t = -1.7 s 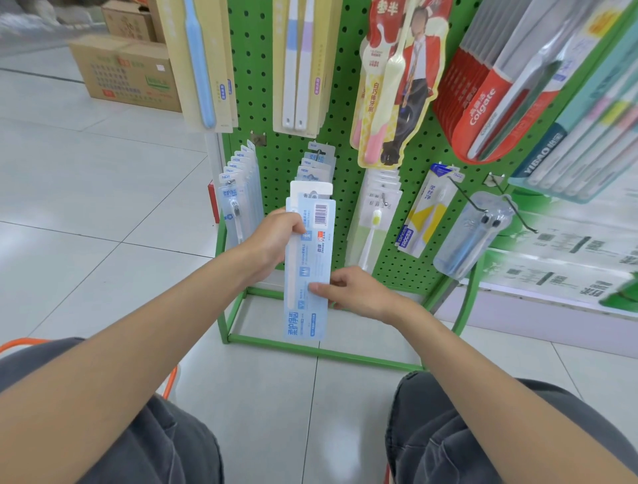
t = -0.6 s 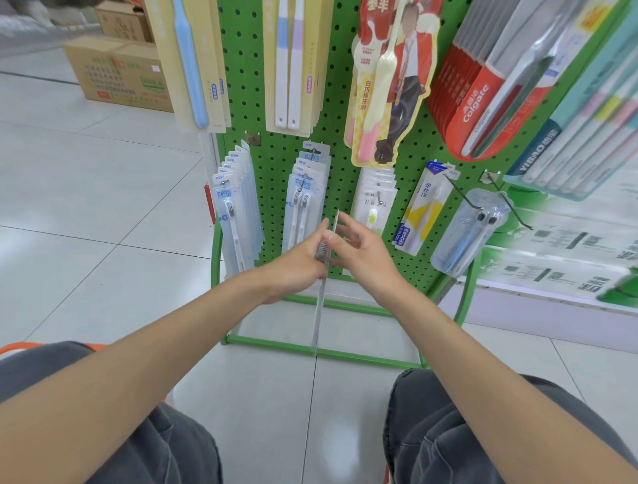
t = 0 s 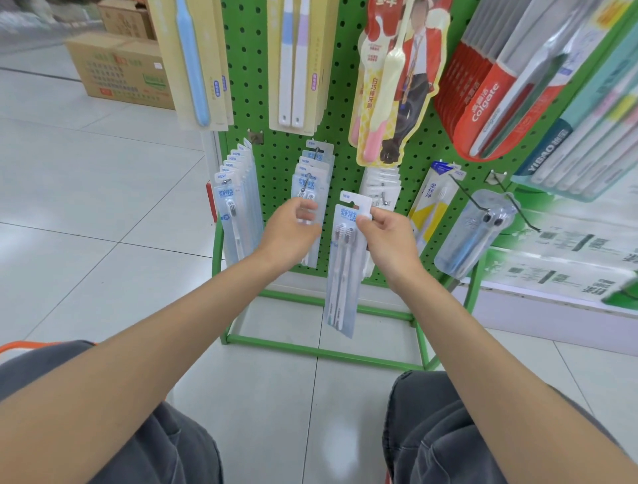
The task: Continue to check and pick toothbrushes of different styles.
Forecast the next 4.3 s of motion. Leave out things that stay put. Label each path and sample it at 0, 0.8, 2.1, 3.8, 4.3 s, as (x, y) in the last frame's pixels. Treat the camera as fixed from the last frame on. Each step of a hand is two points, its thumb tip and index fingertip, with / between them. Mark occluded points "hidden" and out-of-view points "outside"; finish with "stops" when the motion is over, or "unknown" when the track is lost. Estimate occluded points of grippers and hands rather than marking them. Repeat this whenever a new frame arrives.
light blue twin toothbrush pack: (347, 264) (339, 202) (326, 196) hidden hidden
light blue twin toothbrush pack: (320, 151) (320, 151) (320, 151) (328, 210) (326, 274)
left hand: (319, 224)/(319, 207) (317, 193)/(302, 156) (320, 192)/(308, 153) (313, 197)/(318, 164) (319, 210)/(283, 160)
right hand: (360, 219)/(365, 238) (354, 179)/(345, 176) (338, 157)/(329, 161) (328, 203)/(325, 197) (336, 257)/(328, 253)

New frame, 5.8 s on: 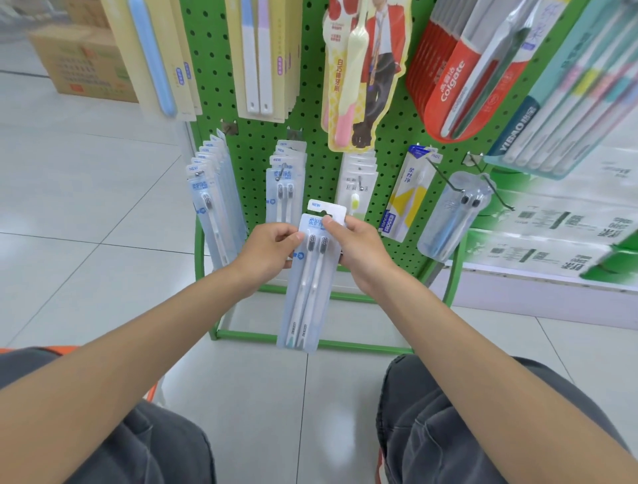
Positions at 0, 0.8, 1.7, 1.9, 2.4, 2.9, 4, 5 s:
light blue twin toothbrush pack: (310, 276) (292, 266) (301, 246) (296, 248) (279, 239) (289, 247) (297, 252) (318, 197)
left hand: (301, 232)/(305, 246) (285, 210)/(296, 215) (305, 194)/(295, 185) (302, 201)/(292, 182) (264, 185)/(286, 194) (283, 190)/(299, 197) (302, 210)/(306, 204) (290, 186)/(277, 162)
right hand: (321, 219)/(314, 224) (295, 253)/(291, 240) (280, 306)/(279, 279) (279, 299)/(285, 275) (279, 308)/(281, 282) (292, 263)/(297, 265) (312, 191)/(315, 205) (330, 166)/(329, 157)

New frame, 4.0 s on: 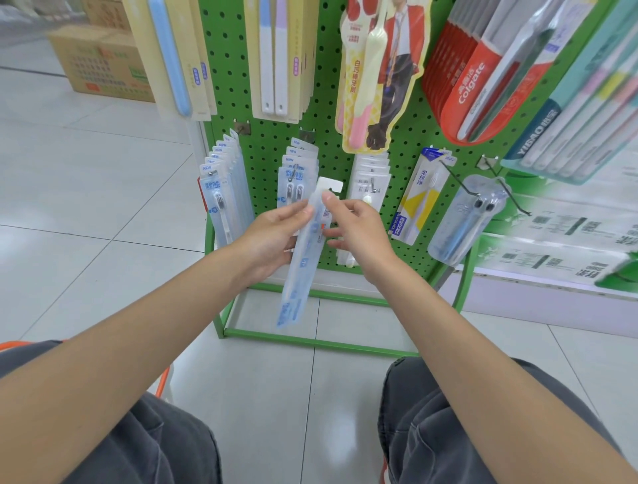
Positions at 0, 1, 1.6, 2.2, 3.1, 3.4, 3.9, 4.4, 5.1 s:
light blue twin toothbrush pack: (308, 253) (329, 198) (323, 188) (320, 180) (316, 184) (314, 179) hidden hidden hidden
lime-green-bristled toothbrush pack: (365, 203) (365, 203) (365, 203) (365, 203) (365, 203) (365, 203) (365, 203) (368, 220) (377, 237)
left hand: (314, 212)/(318, 205) (303, 187)/(290, 163) (296, 190)/(282, 164) (299, 187)/(288, 169) (292, 187)/(283, 170) (293, 203)/(282, 181) (327, 226)/(331, 220) (353, 199)/(352, 197) (362, 199)/(362, 200)
right hand: (325, 192)/(327, 206) (342, 167)/(342, 158) (330, 151)/(328, 141) (323, 156)/(313, 152) (312, 136)/(309, 147) (317, 144)/(323, 149) (332, 214)/(326, 213) (386, 206)/(398, 183) (391, 211)/(391, 210)

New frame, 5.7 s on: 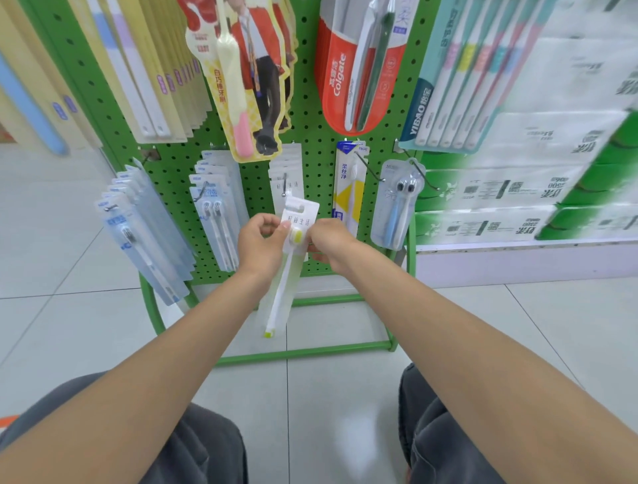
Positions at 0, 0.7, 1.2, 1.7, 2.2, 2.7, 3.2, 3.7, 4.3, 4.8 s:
lime-green-bristled toothbrush pack: (286, 267) (337, 282) (320, 297) (312, 311) (294, 305) (307, 312) (315, 313) (326, 270) (319, 245) (293, 226)
left hand: (285, 220)/(284, 224) (333, 263)/(337, 257) (315, 276)/(318, 268) (304, 289)/(304, 283) (289, 298)/(291, 284) (300, 288)/(318, 292) (312, 282)/(331, 292) (337, 258)/(351, 259) (295, 233)/(296, 225) (282, 205)/(264, 165)
right hand: (310, 240)/(298, 236) (341, 230)/(335, 239) (328, 321)/(320, 315) (319, 375)/(308, 352) (300, 374)/(306, 310) (312, 350)/(313, 339) (331, 278)/(324, 282) (346, 218)/(344, 228) (324, 206)/(330, 227) (297, 192)/(287, 199)

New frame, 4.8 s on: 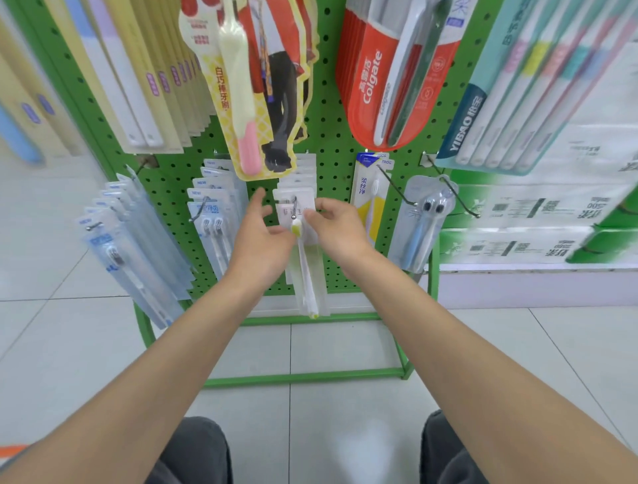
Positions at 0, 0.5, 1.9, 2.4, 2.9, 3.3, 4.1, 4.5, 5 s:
blue-bristled toothbrush pack: (289, 198) (308, 232) (359, 324) (353, 332) (343, 320) (343, 316) (339, 307) (351, 320) (361, 337)
left hand: (293, 227)/(273, 180) (293, 224)/(277, 181) (363, 308)/(352, 306) (360, 302)/(354, 300) (338, 277)/(334, 282) (357, 288)/(345, 278) (330, 299)/(341, 285) (346, 295)/(362, 294) (356, 302)/(375, 312)
right hand: (310, 211)/(298, 219) (310, 199)/(309, 195) (372, 262)/(379, 277) (370, 272)/(368, 296) (353, 370)/(355, 372) (347, 363)/(351, 373) (339, 392)/(334, 347) (345, 337)/(348, 311) (391, 265)/(388, 281)

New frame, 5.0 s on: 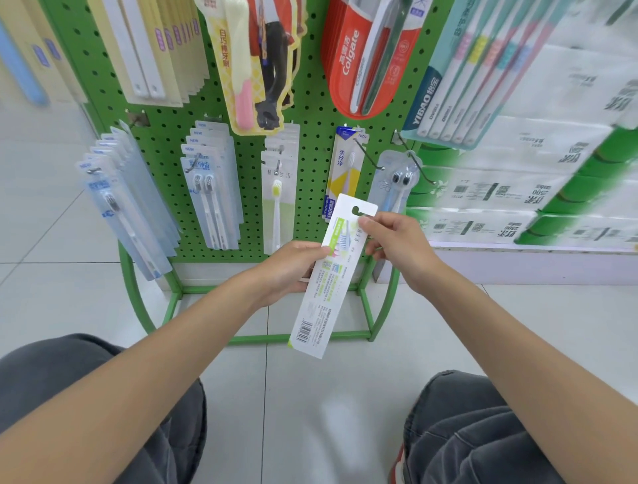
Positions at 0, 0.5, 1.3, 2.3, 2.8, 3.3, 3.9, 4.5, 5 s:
blue-bristled toothbrush pack: (332, 276) (335, 248) (311, 193) (293, 194) (293, 194) hidden hidden hidden hidden
pink-bristled toothbrush pack: hidden hidden hidden hidden (294, 150) (318, 205) (327, 257) (335, 261) (326, 255)
left hand: (330, 250)/(345, 260) (330, 264)/(347, 229) (283, 200)/(265, 146) (285, 182)/(270, 141) (286, 182)/(271, 142) (288, 189)/(257, 140) (323, 243)/(314, 241) (334, 233)/(336, 237) (315, 214)/(319, 218)
right hand: (360, 221)/(358, 233) (329, 209)/(339, 198) (322, 166)/(309, 168) (302, 161)/(300, 152) (296, 149)/(300, 150) (332, 167)/(334, 170) (346, 209)/(343, 214) (368, 201)/(363, 215) (331, 282)/(334, 281)

